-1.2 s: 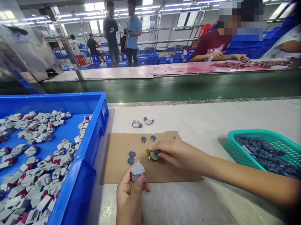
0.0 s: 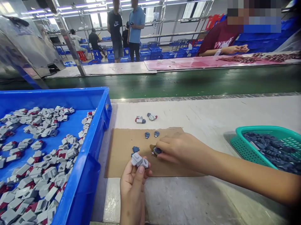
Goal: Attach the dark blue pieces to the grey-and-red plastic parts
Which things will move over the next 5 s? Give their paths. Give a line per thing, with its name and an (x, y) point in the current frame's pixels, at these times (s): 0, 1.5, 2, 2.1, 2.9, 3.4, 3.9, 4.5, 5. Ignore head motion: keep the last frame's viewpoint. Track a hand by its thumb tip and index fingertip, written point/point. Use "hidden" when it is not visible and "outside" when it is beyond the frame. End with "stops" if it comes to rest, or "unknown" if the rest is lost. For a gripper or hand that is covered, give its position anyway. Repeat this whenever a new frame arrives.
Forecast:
grey-and-red plastic part: (139, 161) (141, 163) (141, 163) (141, 163) (142, 165) (145, 166) (140, 167) (136, 166) (141, 168)
dark blue plastic piece: (158, 151) (161, 149) (156, 148) (159, 148) (156, 162) (156, 164) (150, 164) (142, 160) (147, 164)
left hand: (141, 163)/(139, 155) (145, 165)/(140, 156) (144, 165)/(141, 157) (144, 165)/(141, 157) (146, 167)/(141, 158) (149, 169)/(142, 157) (144, 169)/(141, 160) (140, 166)/(140, 158) (145, 169)/(146, 159)
right hand: (160, 153)/(164, 150) (164, 149)/(167, 149) (160, 149)/(163, 148) (161, 149)/(164, 149) (160, 166)/(158, 161) (159, 167)/(160, 165) (152, 168)/(148, 166) (145, 182)/(135, 151) (145, 178)/(148, 159)

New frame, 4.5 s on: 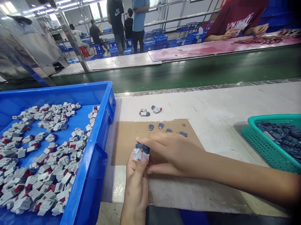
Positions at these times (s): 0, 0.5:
dark blue plastic piece: (146, 149) (151, 153)
right hand: (149, 169)/(139, 142) (149, 166)/(152, 149)

